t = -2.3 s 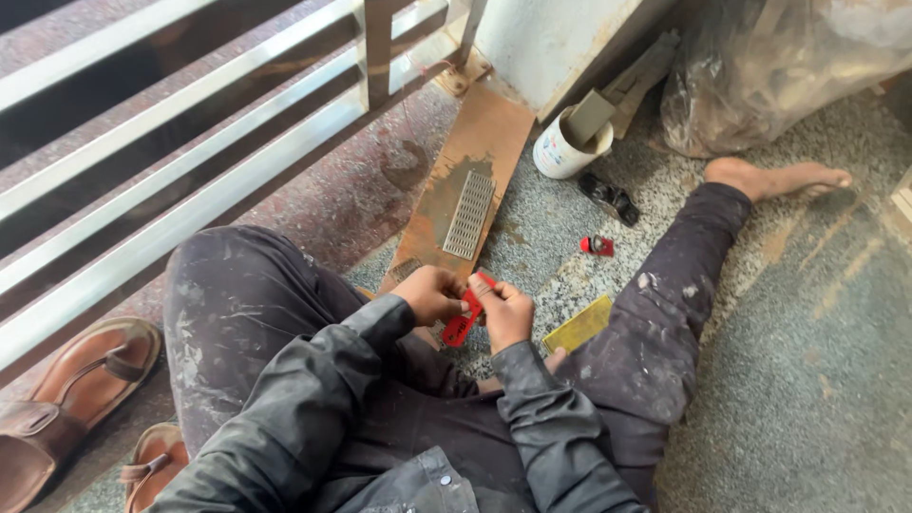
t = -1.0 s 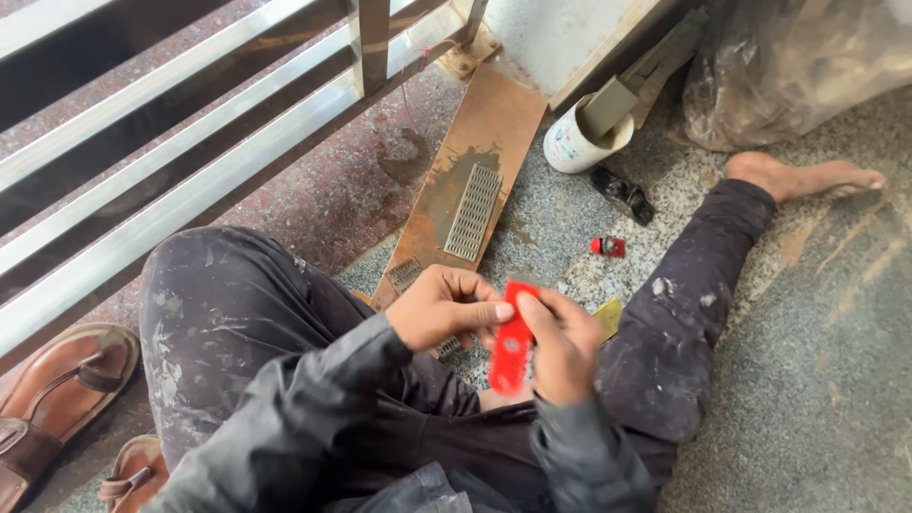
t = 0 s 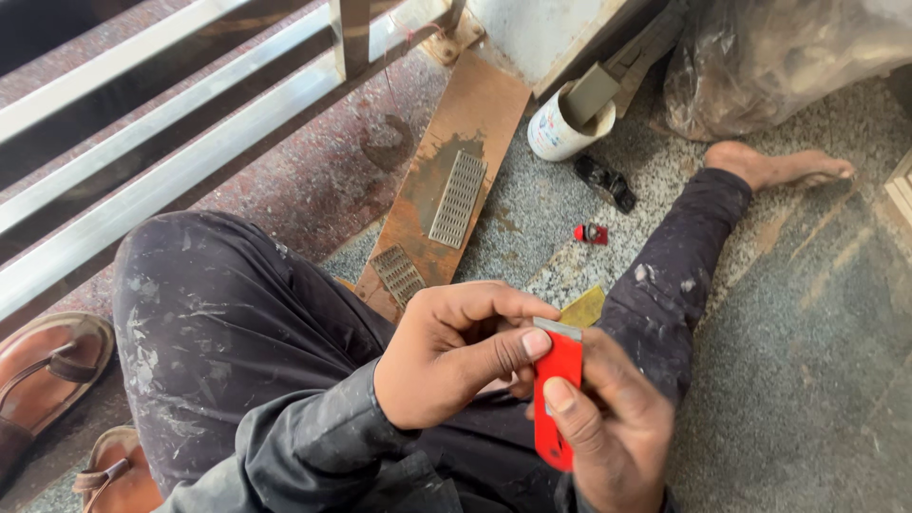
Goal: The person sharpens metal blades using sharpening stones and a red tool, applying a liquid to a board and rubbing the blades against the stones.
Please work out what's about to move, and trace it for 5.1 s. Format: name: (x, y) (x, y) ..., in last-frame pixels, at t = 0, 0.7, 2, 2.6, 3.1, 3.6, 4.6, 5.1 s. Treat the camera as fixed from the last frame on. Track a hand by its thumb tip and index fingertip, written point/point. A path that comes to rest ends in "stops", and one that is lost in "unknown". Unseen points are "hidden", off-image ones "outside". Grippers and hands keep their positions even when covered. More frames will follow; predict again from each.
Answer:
red metal plane blade: (559, 392) (579, 396) (587, 124) (484, 231) (461, 236) (454, 246) (451, 250) (454, 231)
left hand: (534, 345)/(554, 326) (513, 330)/(553, 356) (411, 255)/(414, 194) (456, 287)/(451, 218) (460, 267)/(463, 232) (455, 269)/(456, 229) (444, 264)/(452, 230) (445, 246)/(449, 208)
right hand: (560, 387)/(546, 350) (542, 401)/(580, 369) (587, 127)/(589, 113) (488, 230)/(488, 227) (471, 231)/(473, 219) (857, 154)/(837, 184) (463, 237)/(460, 231) (446, 268)/(453, 228)

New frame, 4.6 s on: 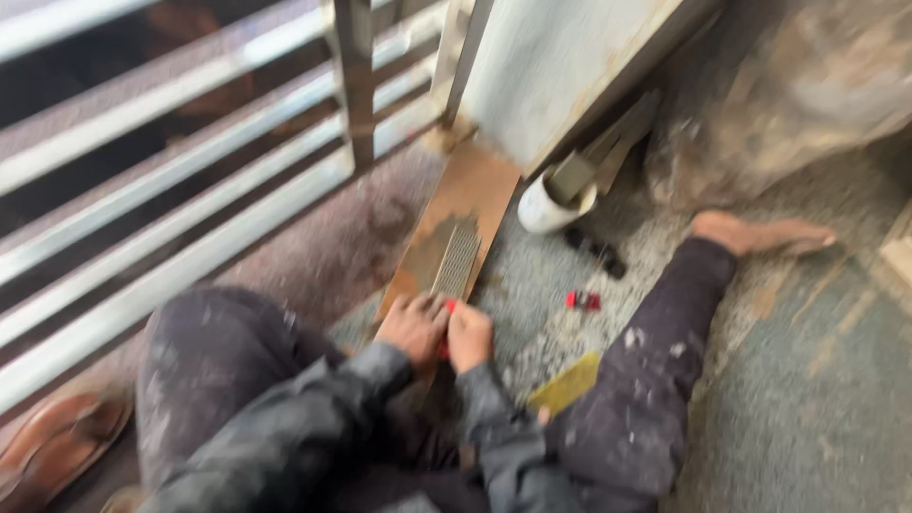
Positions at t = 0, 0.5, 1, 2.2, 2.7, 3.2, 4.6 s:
left hand: (440, 334)/(446, 301) (440, 316)/(444, 280) (453, 308)/(478, 290) (443, 318)/(469, 301) (443, 314)/(465, 291) (450, 299)/(468, 281) (424, 299)/(431, 297)
right hand: (459, 305)/(456, 299) (441, 338)/(447, 299) (447, 312)/(449, 295) (435, 326)/(438, 312) (461, 312)/(469, 302) (475, 292)/(480, 282) (453, 283)/(449, 260)

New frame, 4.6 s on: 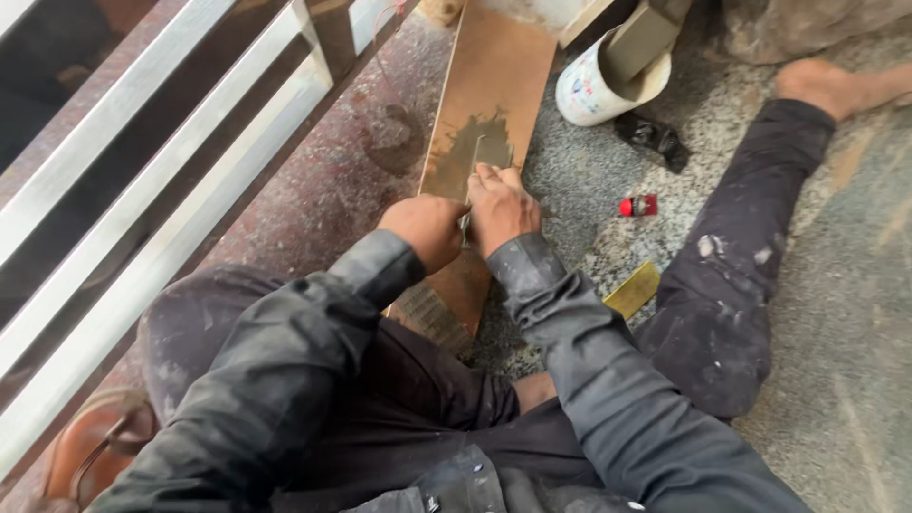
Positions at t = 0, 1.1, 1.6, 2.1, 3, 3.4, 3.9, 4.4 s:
left hand: (453, 230)/(460, 224) (546, 253)/(532, 209) (535, 202)/(511, 185) (522, 192)/(539, 172) (524, 194)/(514, 189) (509, 239)/(513, 219) (522, 217)/(509, 205) (523, 215)/(519, 196)
right hand: (484, 203)/(476, 176) outside outside outside outside outside outside outside

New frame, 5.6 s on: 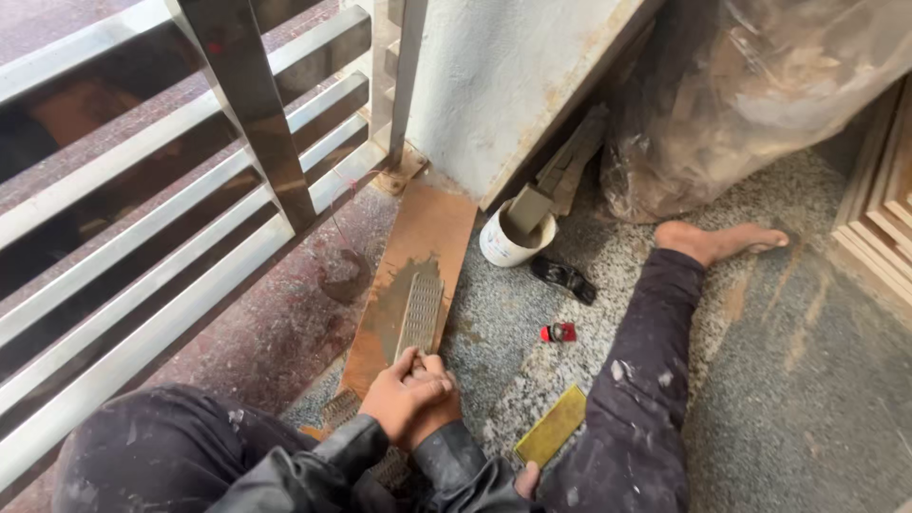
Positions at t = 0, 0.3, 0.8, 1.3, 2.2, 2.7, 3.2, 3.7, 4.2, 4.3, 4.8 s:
red metal plane blade: hidden hidden hidden hidden hidden hidden (426, 382) (417, 377) (419, 374) (429, 323) (426, 302)
left hand: (444, 375)/(448, 360) (451, 308)/(445, 299) (455, 332)/(445, 316) (456, 340)/(424, 320) (447, 343)/(428, 326) (451, 361)/(435, 342) (422, 390)/(424, 367) (426, 434)/(413, 388) (424, 418)/(419, 375) (432, 361)/(426, 340) (426, 334)/(419, 320)
right hand: (780, 238)/(765, 243) (751, 200)/(786, 240) (779, 245)/(764, 244) (776, 242)/(763, 240) (776, 247)/(766, 250) (774, 246)/(763, 243) (776, 245)/(782, 239) (768, 248)/(781, 233) (780, 245)/(769, 233) (780, 249)/(766, 244) (707, 227)/(798, 244)

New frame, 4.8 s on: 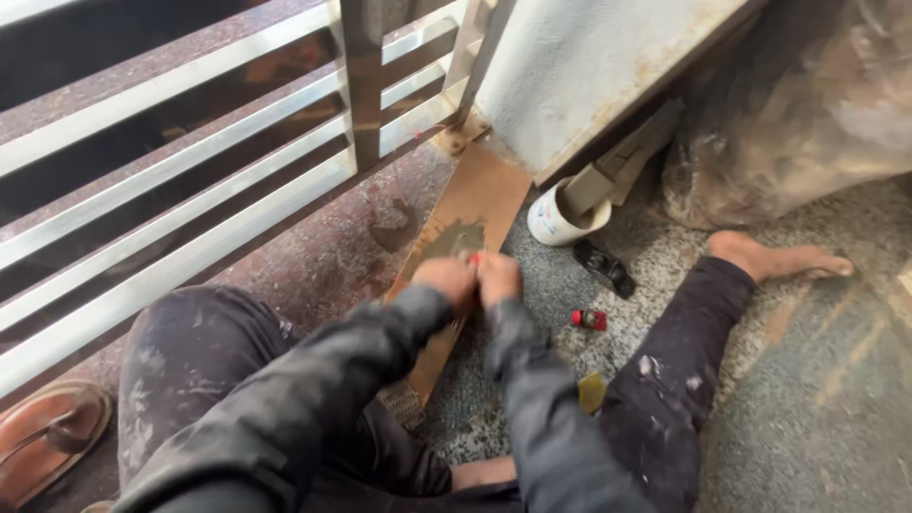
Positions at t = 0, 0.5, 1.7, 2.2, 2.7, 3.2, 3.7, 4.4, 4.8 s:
red metal plane blade: (473, 262) (474, 250) (472, 271) (477, 266) (478, 258) (479, 254) (490, 255) (449, 331) (468, 291)
left hand: (467, 293)/(462, 279) (471, 280)/(468, 267) (464, 307)/(466, 285) (478, 294)/(474, 283) (475, 284)/(473, 271) (483, 286)/(479, 278) (486, 286)/(481, 282) (451, 361)/(459, 336) (466, 321)/(467, 307)
right hand: (772, 238)/(863, 272) (838, 273)/(836, 280) (845, 283)/(834, 283) (851, 273)/(854, 282) (851, 262)/(853, 275) (830, 224)/(867, 268) (849, 226)/(859, 263) (867, 265)/(841, 269) (631, 262)/(627, 274)

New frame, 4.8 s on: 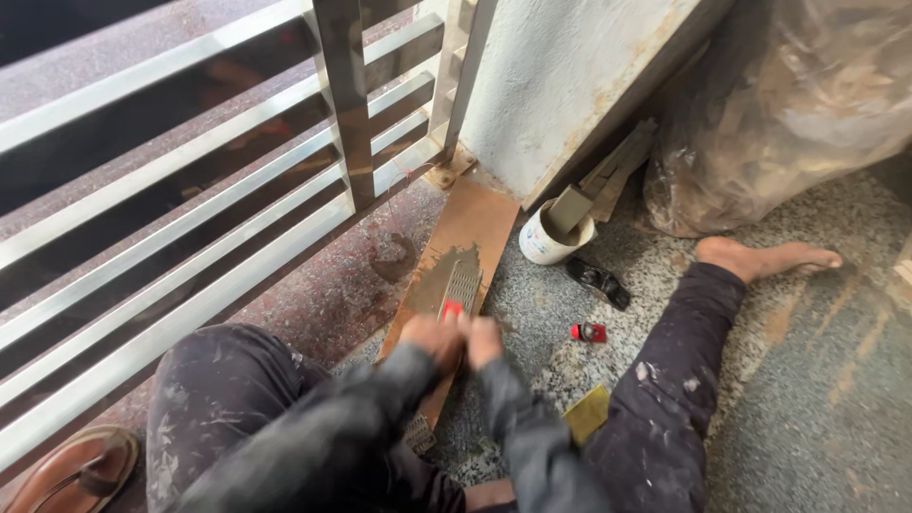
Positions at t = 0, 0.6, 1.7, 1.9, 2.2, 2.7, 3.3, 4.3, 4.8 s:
red metal plane blade: (452, 313) (437, 351) (435, 355) (435, 354) (437, 354) (435, 355) (438, 350) (406, 330) (414, 329)
perforated metal sharpening plate: (460, 294) (460, 294) (460, 294) (460, 294) (460, 294) (460, 294) (460, 294) (460, 294) (440, 302)
left hand: (452, 343)/(453, 329) (427, 385)/(429, 347) (434, 375)/(428, 349) (434, 377)/(427, 352) (435, 376)/(429, 361) (432, 381)/(427, 350) (429, 382)/(427, 344) (396, 347)/(392, 339) (401, 348)/(397, 337)
right hand: (600, 271)/(600, 283) (485, 283)/(459, 239) (455, 327)/(437, 311) (457, 306)/(437, 286) (441, 304)/(424, 283) (462, 324)/(443, 299) (451, 324)/(449, 302) (434, 344)/(448, 283) (428, 336)/(442, 290)

